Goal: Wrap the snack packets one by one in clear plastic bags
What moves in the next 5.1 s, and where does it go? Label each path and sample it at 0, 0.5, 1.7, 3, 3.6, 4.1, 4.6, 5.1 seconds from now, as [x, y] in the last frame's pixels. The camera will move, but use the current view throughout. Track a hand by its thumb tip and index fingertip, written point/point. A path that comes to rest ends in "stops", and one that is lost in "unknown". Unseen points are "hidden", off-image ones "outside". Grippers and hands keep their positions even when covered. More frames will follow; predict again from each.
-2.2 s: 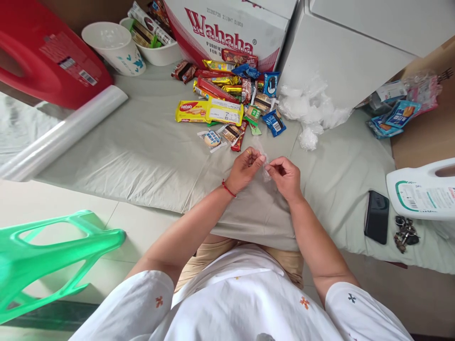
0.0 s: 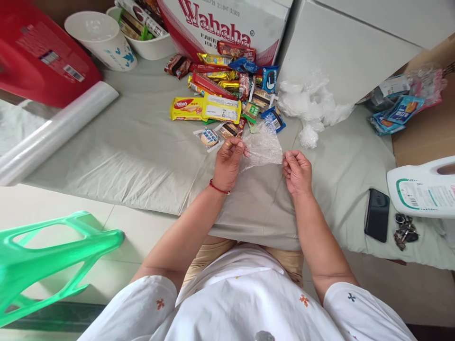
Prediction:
clear plastic wrap sheet: [262, 148] [264, 148] [256, 184] [240, 196] [241, 189] [257, 179] [250, 174] [252, 173]
left hand: [247, 143]/[244, 147] [263, 157]/[249, 139] [229, 202]/[221, 201] [205, 181]/[202, 177] [237, 163]/[226, 173] [227, 169]/[218, 181] [213, 163]/[210, 174] [198, 160]/[192, 155]
right hand: [288, 151]/[286, 158] [271, 160]/[268, 163] [299, 178]/[303, 169] [291, 185]/[292, 187] [293, 188]/[293, 192] [308, 169]/[303, 160] [279, 195]/[268, 196] [295, 204]/[289, 203]

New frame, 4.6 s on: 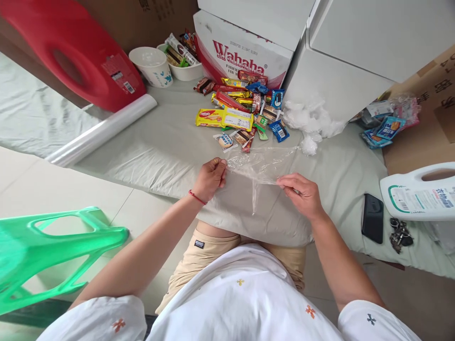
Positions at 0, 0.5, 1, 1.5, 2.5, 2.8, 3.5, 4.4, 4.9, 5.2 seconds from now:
clear plastic wrap sheet: [261, 169] [261, 170] [272, 169] [282, 170] [299, 196] [297, 194] [269, 175] [259, 188] [266, 184] [260, 185]
left hand: [230, 159]/[226, 168] [217, 156]/[212, 152] [247, 185]/[280, 177] [269, 161]/[270, 165] [292, 212]/[280, 204] [279, 192]/[282, 194] [234, 151]/[232, 155] [247, 197]/[247, 182] [252, 212]/[256, 206] [231, 180]/[228, 185]
right hand: [285, 186]/[276, 186] [297, 199]/[292, 198] [296, 198]/[290, 199] [287, 209]/[277, 208] [262, 223]/[252, 223] [266, 227]/[257, 228] [272, 217]/[260, 215] [263, 208]/[257, 217] [270, 208]/[264, 215] [278, 208]/[274, 217]

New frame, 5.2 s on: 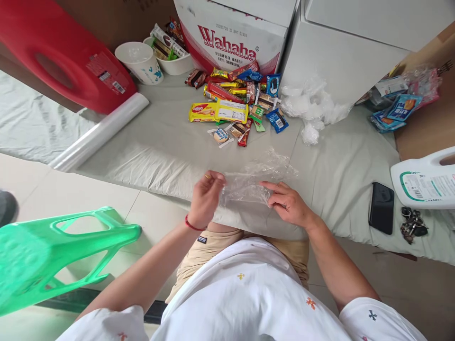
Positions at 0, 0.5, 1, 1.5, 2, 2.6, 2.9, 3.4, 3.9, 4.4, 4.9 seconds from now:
clear plastic wrap sheet: [256, 180] [252, 181] [249, 179] [246, 194] [248, 197] [236, 186] [241, 188] [241, 182] [243, 187] stops
yellow snack packet with white label: [232, 112] [232, 112] [232, 112] [232, 112] [232, 112] [232, 112] [232, 112] [232, 112] [232, 112] [239, 111] [237, 171]
left hand: [225, 176]/[223, 182] [206, 166]/[203, 171] [204, 167]/[203, 173] [206, 173]/[204, 176] [197, 182]/[197, 185] [165, 188]/[160, 183] [226, 173]/[233, 165] [218, 173]/[212, 156] [219, 174]/[213, 156] [219, 174]/[213, 156] [212, 173]/[212, 155]
right hand: [277, 202]/[272, 212] [281, 202]/[273, 197] [280, 194]/[272, 194] [261, 231]/[251, 229] [258, 157]/[256, 157] [218, 145]/[216, 148] [213, 145]/[205, 139] [261, 171]/[265, 155] [261, 129]/[260, 122] [235, 127]/[243, 105] [239, 183]/[237, 164]

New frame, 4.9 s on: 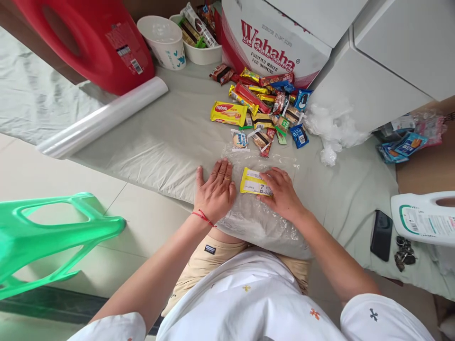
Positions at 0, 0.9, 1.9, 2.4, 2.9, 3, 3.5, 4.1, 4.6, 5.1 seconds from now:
yellow Nabati wafer packet with red logo: [229, 114] [242, 117] [258, 188] [259, 188] [259, 188] [259, 188] [259, 193] [259, 190] [255, 185] [256, 186]
left hand: [233, 182]/[234, 162] [234, 182]/[232, 162] [233, 182]/[232, 162] [234, 181]/[232, 162] [231, 160]/[220, 129] [235, 154]/[231, 125] [216, 195]/[228, 198] [256, 210]/[264, 192] [250, 197]/[255, 192] [250, 198]/[256, 193]
right hand: [258, 196]/[258, 175] [239, 137]/[246, 107] [255, 200]/[253, 174] [270, 159]/[276, 141] [267, 162]/[266, 163] [266, 167]/[265, 168] [274, 203]/[264, 199] [272, 201]/[267, 195] [271, 223]/[268, 215] [291, 182]/[301, 154]

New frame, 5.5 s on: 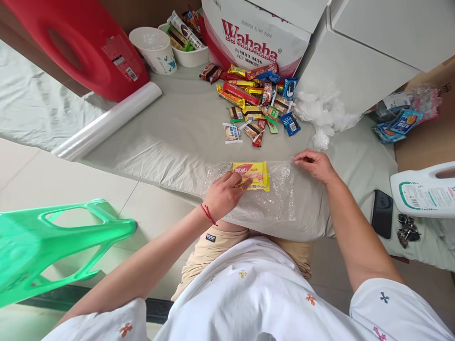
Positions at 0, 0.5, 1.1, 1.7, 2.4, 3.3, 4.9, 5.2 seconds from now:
clear plastic wrap sheet: [255, 191] [258, 190] [250, 179] [243, 176] [244, 176] [250, 175] [234, 173] [231, 173]
yellow Nabati wafer packet with red logo: [250, 176] [251, 175] [252, 175] [246, 173] [247, 174] [245, 173] [240, 172] [242, 172]
left hand: [244, 188]/[253, 180] [244, 186]/[251, 182] [235, 184]/[252, 185] [239, 215]/[250, 189] [249, 208]/[242, 182] [218, 167]/[218, 171] [224, 169]/[211, 168] [201, 154]/[191, 160]
right hand: [295, 160]/[295, 160] [269, 219]/[263, 214] [271, 173]/[266, 176] [258, 162]/[256, 165] [256, 160]/[256, 164] [279, 161]/[280, 166] [238, 178]/[228, 173] [237, 178]/[227, 173]

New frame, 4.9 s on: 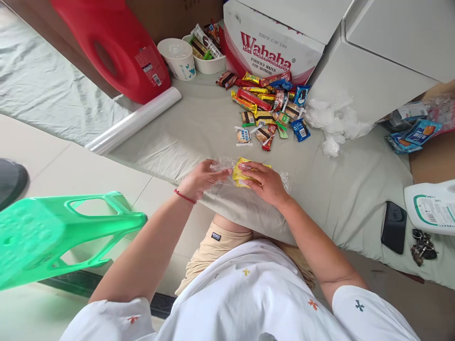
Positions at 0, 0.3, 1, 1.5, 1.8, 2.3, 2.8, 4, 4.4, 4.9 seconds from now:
left hand: [234, 170]/[222, 168] [214, 154]/[204, 159] [201, 160]/[196, 168] [223, 170]/[219, 183] [228, 186]/[225, 175] [226, 176]/[216, 178] [247, 164]/[236, 172] [203, 165]/[197, 166] [236, 176]/[235, 174] [239, 172]/[220, 144]

